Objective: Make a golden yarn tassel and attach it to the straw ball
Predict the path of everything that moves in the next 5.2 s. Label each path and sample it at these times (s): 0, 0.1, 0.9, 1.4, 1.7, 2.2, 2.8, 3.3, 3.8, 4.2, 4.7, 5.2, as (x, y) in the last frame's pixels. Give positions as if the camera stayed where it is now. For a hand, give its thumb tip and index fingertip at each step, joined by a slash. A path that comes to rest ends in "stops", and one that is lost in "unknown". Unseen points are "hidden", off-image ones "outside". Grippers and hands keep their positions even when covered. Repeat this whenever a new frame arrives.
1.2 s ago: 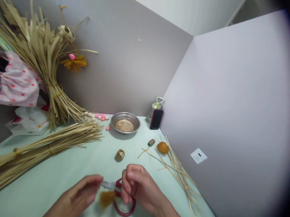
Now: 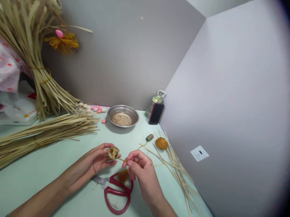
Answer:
golden yarn tassel: (123, 176) (123, 176) (123, 175) (120, 177) (121, 176) (121, 178) (120, 177) (120, 177) (121, 177) (124, 177) (128, 170) (135, 166)
woven straw ball: (113, 154) (114, 155) (118, 157) (117, 159) (117, 159) (116, 159) (116, 161) (117, 159) (117, 156) (116, 159) (116, 164) (116, 163)
left hand: (111, 150)/(116, 146) (112, 150)/(117, 147) (116, 152)/(118, 151) (117, 152)/(115, 156) (116, 152)/(115, 156) (116, 151)/(115, 155) (116, 152)/(115, 158) (120, 162)/(120, 151) (117, 155)/(115, 150) (114, 151)/(119, 153) (117, 166)/(120, 158) (116, 165)/(122, 155)
right hand: (126, 160)/(127, 160) (125, 160)/(125, 159) (122, 161)/(120, 164) (120, 162)/(120, 161) (121, 160)/(121, 162) (120, 164)/(119, 163) (119, 164)/(118, 163) (123, 160)/(120, 162) (124, 159)/(121, 160) (127, 158)/(125, 160) (131, 158)/(128, 162) (129, 163)/(125, 166)

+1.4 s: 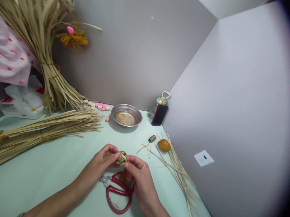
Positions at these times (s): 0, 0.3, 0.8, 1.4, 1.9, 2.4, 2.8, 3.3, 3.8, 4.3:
golden yarn tassel: (124, 176) (124, 175) (125, 177) (123, 177) (123, 176) (124, 176) (127, 177) (132, 170) (139, 167) (136, 167)
left hand: (121, 151)/(119, 155) (121, 151)/(119, 155) (120, 150)/(119, 154) (120, 151)/(119, 157) (124, 161)/(124, 150) (121, 154)/(119, 149) (119, 150)/(123, 152) (121, 166)/(124, 158) (121, 164)/(126, 154) (121, 164)/(124, 155)
right hand: (124, 162)/(123, 161) (125, 160)/(124, 161) (124, 163)/(123, 162) (123, 163)/(121, 163) (127, 160)/(123, 161) (128, 159)/(125, 159) (131, 158)/(129, 160) (135, 158)/(132, 161) (133, 163)/(129, 166) (132, 164)/(127, 166)

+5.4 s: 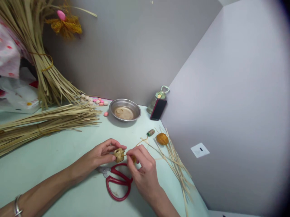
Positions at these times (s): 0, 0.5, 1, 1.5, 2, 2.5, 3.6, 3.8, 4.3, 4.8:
golden yarn tassel: (135, 159) hidden hidden hidden (129, 158) (130, 156) (127, 152) (126, 151) stops
woven straw ball: (119, 155) (120, 156) (119, 157) (118, 158) (119, 157) (121, 156) (113, 162) (115, 161) (118, 160) (120, 154)
left hand: (120, 155)/(123, 149) (120, 154)/(124, 149) (120, 152)/(117, 152) (120, 152)/(117, 152) (120, 150)/(116, 153) (116, 151)/(119, 152) (113, 158)/(111, 162) (113, 158)/(112, 162) (117, 156)/(115, 159) (118, 158)/(125, 146)
right hand: (131, 156)/(126, 157) (129, 157)/(122, 154) (128, 155)/(124, 156) (126, 157)/(121, 157) (121, 165)/(119, 153) (124, 161)/(123, 149) (120, 166)/(113, 150) (119, 167)/(113, 150) (118, 166)/(116, 149) (120, 158)/(124, 143)

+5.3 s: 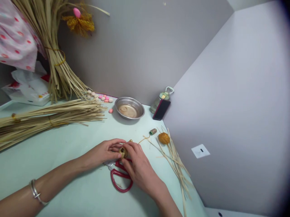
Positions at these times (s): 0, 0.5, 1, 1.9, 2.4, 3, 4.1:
woven straw ball: (124, 153) (124, 153) (124, 153) (124, 154) (124, 155) (121, 158) (113, 153)
short straw strip: hidden (153, 145) (136, 158) (133, 153) (131, 151) (130, 151) (128, 184)
left hand: (124, 155)/(128, 145) (125, 154)/(127, 151) (126, 155)/(127, 151) (127, 157)/(127, 151) (126, 156)/(126, 150) (126, 150)/(127, 152) (122, 142)/(120, 146)
right hand: (127, 159)/(122, 145) (161, 158)/(155, 159) (141, 152)/(141, 153) (134, 154)/(132, 153) (138, 149)/(140, 149) (137, 149)/(139, 149) (131, 156)/(125, 147)

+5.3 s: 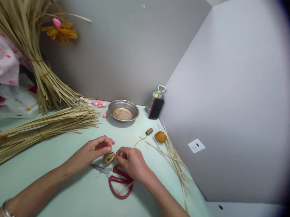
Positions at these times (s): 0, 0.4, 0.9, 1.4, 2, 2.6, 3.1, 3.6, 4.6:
woven straw ball: (109, 158) (100, 151) (103, 146) (103, 146) (103, 146) (103, 146) (103, 146) (103, 146) hidden
short straw strip: (125, 189) (125, 189) (125, 189) (124, 172) (124, 153) (121, 155) hidden hidden (120, 151)
left hand: (113, 150)/(112, 149) (105, 149)/(109, 139) (111, 113)/(106, 116) (111, 118)/(111, 116) (119, 150)/(121, 149) (121, 151)/(119, 155) (123, 152)/(119, 156) (125, 151)/(120, 155) (122, 144)/(120, 152)
right hand: (118, 158)/(116, 161) (124, 149)/(124, 151) (130, 148)/(126, 147) (125, 187)/(128, 193) (122, 152)/(123, 155) (122, 155)/(120, 159) (124, 155)/(124, 161) (126, 153)/(123, 156) (126, 158)/(118, 156)

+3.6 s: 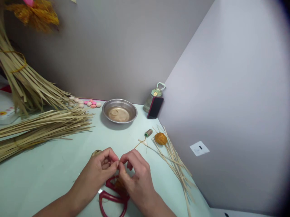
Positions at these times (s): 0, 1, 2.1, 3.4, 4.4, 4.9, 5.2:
pink bead: hidden hidden (109, 158) (115, 164) stops
short straw strip: hidden (116, 164) hidden hidden hidden (143, 146) hidden
left hand: (122, 161)/(116, 167) (118, 154)/(115, 163) (110, 159)/(113, 159) (114, 164)/(119, 164) (115, 163)/(122, 163) stops
right hand: (123, 164)/(120, 167) (123, 172)/(113, 171) (115, 177)/(111, 181) (122, 164)/(118, 167) (125, 160)/(123, 163) (147, 145)/(146, 146) (130, 157)/(128, 159)

